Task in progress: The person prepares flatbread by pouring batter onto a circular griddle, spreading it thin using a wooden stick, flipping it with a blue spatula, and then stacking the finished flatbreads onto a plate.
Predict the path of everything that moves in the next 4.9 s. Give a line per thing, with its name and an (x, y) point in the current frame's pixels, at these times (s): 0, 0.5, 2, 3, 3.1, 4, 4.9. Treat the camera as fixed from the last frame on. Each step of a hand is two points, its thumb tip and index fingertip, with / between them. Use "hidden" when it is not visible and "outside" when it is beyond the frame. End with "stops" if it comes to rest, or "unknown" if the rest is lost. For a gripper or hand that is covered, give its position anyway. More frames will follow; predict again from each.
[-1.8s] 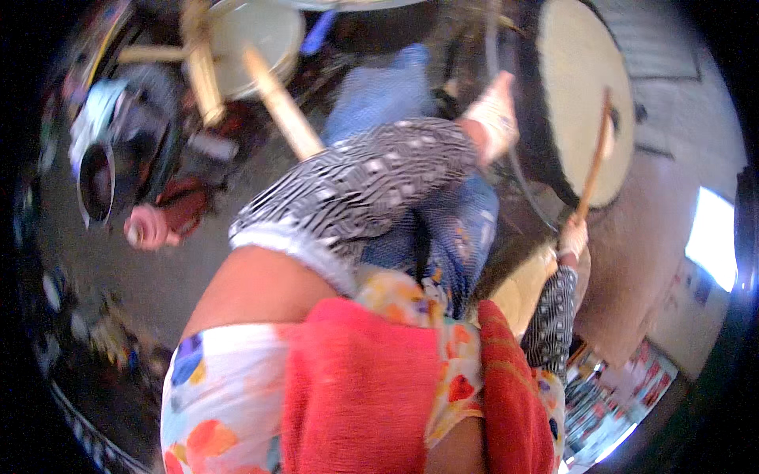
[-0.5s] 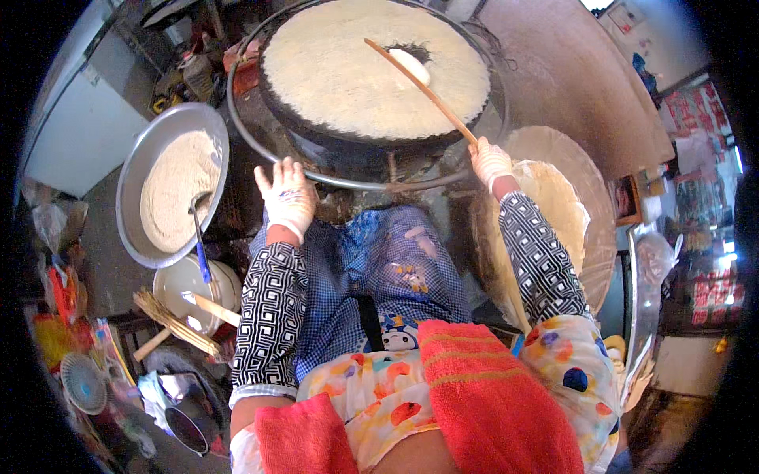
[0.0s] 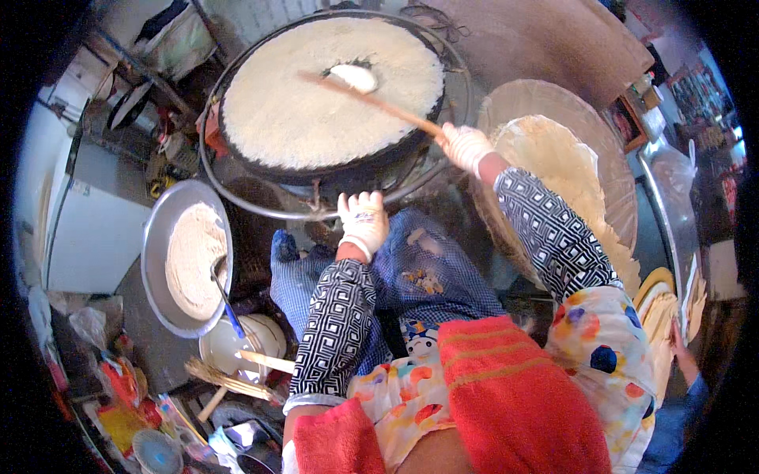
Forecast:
thin brown wooden spreading stick: (379, 107) (398, 106) (368, 125) (372, 139) (368, 139) (323, 138) (359, 139)
metal ladle with blue handle: (224, 294) (224, 294) (219, 287) (306, 90) (309, 91) (213, 290) (209, 295)
left hand: (382, 214)/(374, 198) (298, 228)/(295, 223) (243, 317)/(222, 310) (328, 124)/(312, 114) (339, 126)/(323, 118) (217, 312)/(221, 313) (386, 219)/(376, 204)
right hand: (441, 137)/(450, 136) (468, 136)/(478, 137) (398, 159)/(392, 148) (393, 173)/(385, 162) (390, 177)/(381, 165) (380, 178)/(374, 163) (423, 191)/(415, 174)

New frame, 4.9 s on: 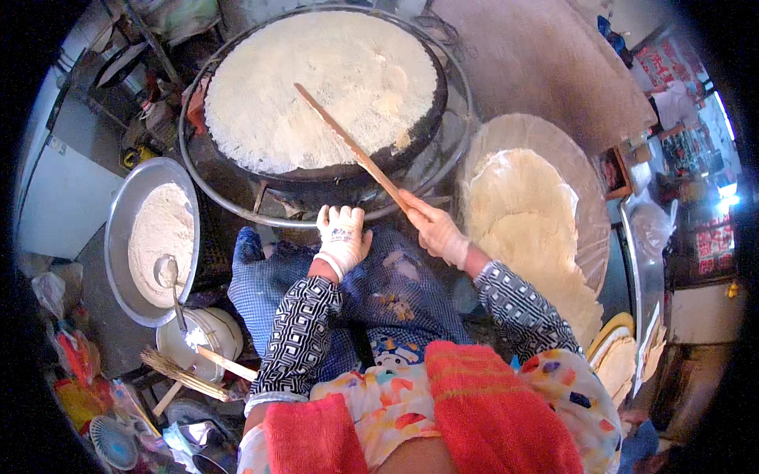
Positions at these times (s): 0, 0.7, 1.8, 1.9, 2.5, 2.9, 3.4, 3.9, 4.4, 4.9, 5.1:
thin brown wooden spreading stick: (355, 148) (413, 83) (441, 63) (448, 64) (216, 252) (213, 360) stops
round black griddle with metal ring: (324, 95) (323, 96) (331, 101) (335, 105) (298, 117) (350, 114) stops
large golden round flatbread: (540, 270) (540, 270) (540, 270) (540, 270) (540, 270) (540, 270) (540, 270) (551, 301) (545, 255) (585, 209) (556, 217)
left hand: (367, 235)/(360, 217) (307, 241)/(305, 205) (229, 211)/(225, 204) (226, 202)/(223, 194) (345, 252)/(336, 247) (315, 313)/(301, 298) (362, 341)/(363, 319) (305, 305)/(305, 286) (306, 309)/(306, 295) (307, 311)/(307, 297) (299, 313)/(299, 300)
right hand: (411, 214)/(405, 194) (433, 130)/(433, 119) (460, 101)/(461, 86) (464, 100)/(466, 87) (335, 316)/(318, 292) (237, 382)/(236, 389) (479, 358)/(497, 335) (541, 363)/(546, 354) (599, 287)/(603, 281) (672, 205)/(668, 207) (613, 275)/(609, 275)

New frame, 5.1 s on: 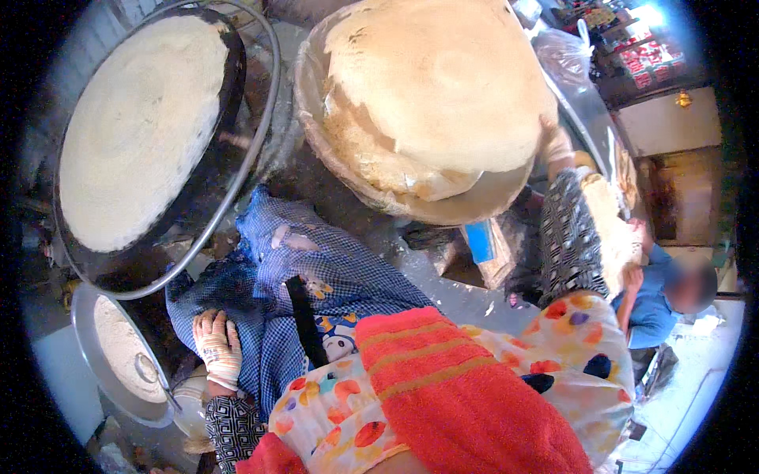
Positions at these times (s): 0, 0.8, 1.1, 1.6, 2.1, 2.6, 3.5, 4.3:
long pale wooden scraping stick: (224, 412) (224, 412) (221, 405) (232, 371) (257, 131) (137, 212) (119, 210) (126, 209)
large golden round flatbread: (436, 81) (408, 109) (397, 105) stops
left hand: (228, 328)/(221, 316) (226, 431)/(199, 416) (243, 385)/(228, 379) (255, 363)/(231, 335) (266, 127)/(241, 87) (134, 214)/(105, 195) (117, 208)/(91, 186) (139, 202)/(110, 179)
right hand: (533, 113)/(528, 114) (455, 151)/(461, 149) (314, 204)/(301, 185) (348, 266)/(338, 255) (350, 232)/(344, 205) (233, 254)/(218, 230) (193, 242)/(181, 216) (222, 243)/(212, 223)

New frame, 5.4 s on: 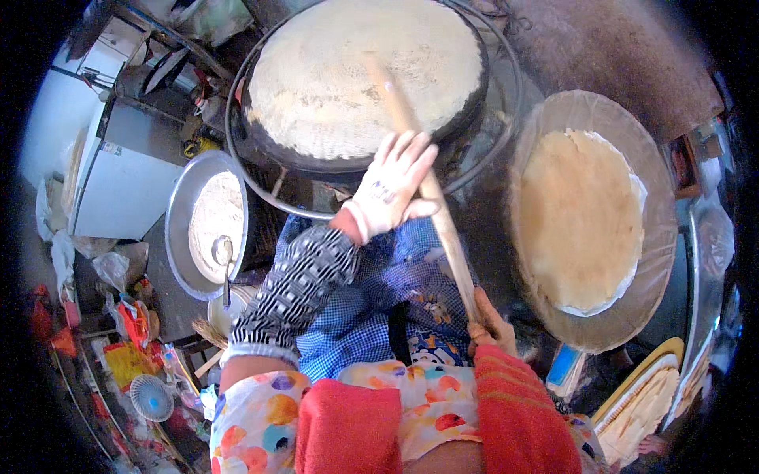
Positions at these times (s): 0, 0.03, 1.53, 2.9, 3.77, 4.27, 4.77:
long pale wooden scraping stick: (429, 187) (438, 191) (316, 178) (371, 133) (423, 119) (292, 296) (279, 325)
round black griddle with metal ring: (365, 81) (365, 81) (365, 81) (365, 81) (349, 93) (362, 95) (362, 95)
left hand: (434, 208)/(424, 150) (438, 204)/(429, 144) (303, 162)/(285, 124) (353, 114)/(345, 81) (337, 209)/(336, 209) (387, 295)/(363, 267) (309, 255)/(285, 227)
right hand: (467, 326)/(473, 295) (466, 325)/(472, 294) (367, 235)/(364, 204) (404, 202)/(400, 181) (447, 189)/(446, 161) (271, 372)/(243, 340) (533, 351)/(554, 339)

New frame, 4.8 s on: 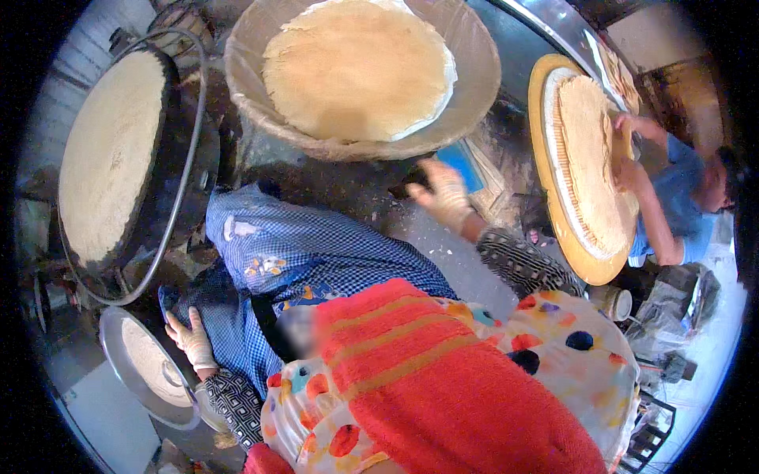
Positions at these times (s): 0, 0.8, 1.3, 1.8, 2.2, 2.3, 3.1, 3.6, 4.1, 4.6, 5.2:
long pale wooden scraping stick: (224, 388) (252, 427) stops
round black griddle with metal ring: (116, 159) (116, 159) (116, 159) (116, 159) (99, 189) (95, 187) (80, 215) stops
large pale round flatbread: (110, 155) (110, 155) (110, 155) (110, 155) (110, 155) (110, 155) (110, 155) (98, 163) stops
blue spatula: (460, 166) (120, 230) (130, 242) (127, 234) (134, 219) (134, 215) (130, 225) (116, 243) (100, 252) (99, 254) (88, 255)
left hand: (191, 310)/(164, 309) (202, 306)/(176, 312) (198, 302)/(174, 306) (133, 342)/(116, 347) (132, 303)/(132, 304) (157, 289)/(157, 294) (203, 290)/(176, 288) (201, 295)/(176, 294) (206, 295)/(182, 293) (137, 320)/(117, 319) (206, 223)/(206, 225)
right hand: (412, 190)/(423, 162) (198, 233)/(168, 224) (156, 203)/(141, 213) (147, 197)/(139, 202) (148, 181)/(147, 183) (151, 179)/(148, 180) (139, 190)/(136, 193) (125, 211)/(123, 213) (113, 219)/(111, 222) (112, 221)/(110, 223) (103, 228)/(101, 226)

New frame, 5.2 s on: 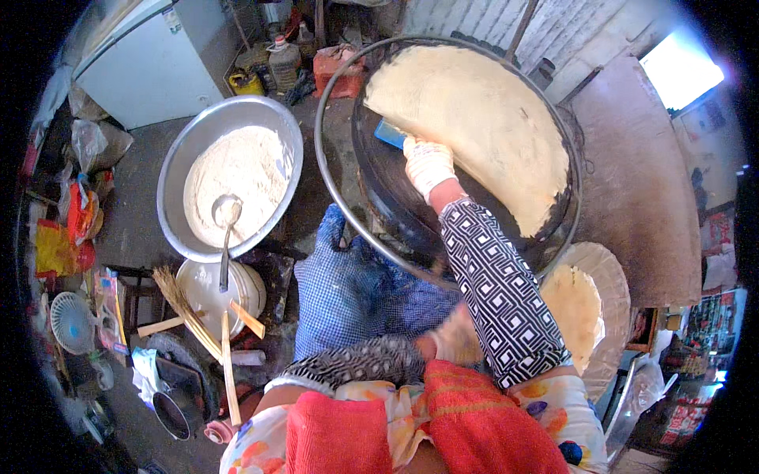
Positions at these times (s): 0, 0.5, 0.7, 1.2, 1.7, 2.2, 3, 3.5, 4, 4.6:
large pale round flatbread: (474, 122) (498, 136) (498, 130) (512, 146) (516, 136) (492, 150) (443, 143) (444, 140) (453, 154) (463, 174)
blue spatula: (393, 135) (415, 130) (418, 126) (430, 116) (443, 111) (475, 314) (472, 458) (472, 460) (469, 450) (485, 458)
left hand: (453, 309)/(447, 303) (290, 189)/(289, 177) (351, 287)/(339, 257) (307, 229)/(292, 188) (385, 90)/(405, 36) (421, 172)/(470, 140) (398, 168)/(387, 132) (402, 162)/(387, 126) unknown
right hand: (415, 151)/(413, 142) (429, 147)/(430, 139) (434, 141)/(434, 138) (442, 133)/(442, 129) (454, 129)/(453, 126) (531, 200)/(534, 195) (459, 444)/(471, 448) (500, 427)/(496, 443) (452, 447)/(476, 450) (477, 399)/(481, 394)

